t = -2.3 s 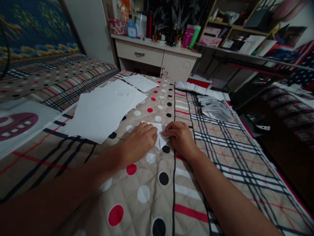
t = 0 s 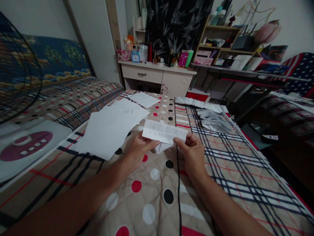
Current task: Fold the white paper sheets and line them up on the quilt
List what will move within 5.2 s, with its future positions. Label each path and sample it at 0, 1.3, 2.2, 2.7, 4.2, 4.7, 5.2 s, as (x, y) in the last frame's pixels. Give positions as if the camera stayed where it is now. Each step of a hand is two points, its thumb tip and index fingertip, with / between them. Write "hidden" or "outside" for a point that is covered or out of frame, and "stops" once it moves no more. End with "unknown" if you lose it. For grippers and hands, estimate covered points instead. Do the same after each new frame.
folded white paper sheet: (164, 135) (162, 142) (163, 142) (162, 143) (161, 145) (161, 145) (162, 142)
left hand: (160, 141)/(157, 130) (152, 141)/(152, 139) (155, 140)/(154, 136) (149, 144)/(152, 141) (159, 144)/(154, 138) (156, 136)/(151, 143) (150, 131)/(147, 141)
right hand: (175, 138)/(179, 134) (168, 142)/(171, 138) (169, 142)/(172, 138) (168, 143)/(171, 139) (167, 144)/(169, 140) (167, 145)/(169, 143) (175, 138)/(174, 141)

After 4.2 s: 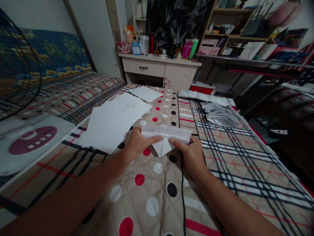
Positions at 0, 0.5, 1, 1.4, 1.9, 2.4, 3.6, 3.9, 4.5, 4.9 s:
folded white paper sheet: (164, 139) (164, 140) (165, 136) (161, 130) (161, 131) (173, 136) (162, 150) (149, 139) (165, 140) (165, 140)
left hand: (162, 138)/(157, 132) (158, 130)/(154, 138) (153, 125)/(149, 135) (154, 126)/(151, 128) (154, 127)/(152, 126) (164, 133)/(162, 129) (168, 140)/(164, 153) unknown
right hand: (170, 139)/(173, 134) (171, 139)/(173, 137) (179, 132)/(177, 135) (176, 134)/(176, 139) (176, 132)/(174, 138) (170, 138)/(170, 129) (165, 146)/(161, 132) (169, 136)/(164, 135) (173, 137)/(177, 137) (173, 139)/(173, 133)

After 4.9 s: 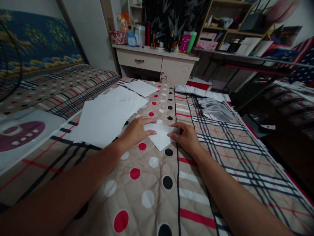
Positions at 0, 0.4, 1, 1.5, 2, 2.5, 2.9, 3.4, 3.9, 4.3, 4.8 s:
left hand: (155, 132)/(158, 121) (154, 131)/(156, 133) (152, 135)/(156, 137) (152, 142)/(155, 139) (156, 138)/(156, 132) (157, 132)/(153, 129) (159, 131)/(154, 130) (162, 132)/(159, 134) (161, 135)/(161, 131) (160, 132)/(157, 134) (160, 131)/(158, 132)
right hand: (169, 134)/(170, 128) (171, 134)/(166, 134) (173, 135)/(164, 138) (180, 138)/(170, 135) (168, 137)/(170, 130) (168, 135)/(172, 133) (169, 131)/(171, 134) (166, 133)/(166, 135) (166, 134)/(165, 137) (164, 133)/(168, 135) (166, 130)/(169, 131)

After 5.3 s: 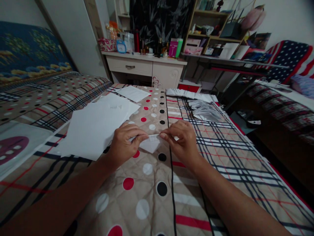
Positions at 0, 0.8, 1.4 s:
folded white paper sheet: (152, 142) (158, 146) (148, 159)
left hand: (148, 134)/(147, 138) (145, 134)/(135, 144) (156, 144)/(154, 149)
right hand: (160, 134)/(163, 138) (167, 133)/(176, 142) (155, 140)/(164, 149)

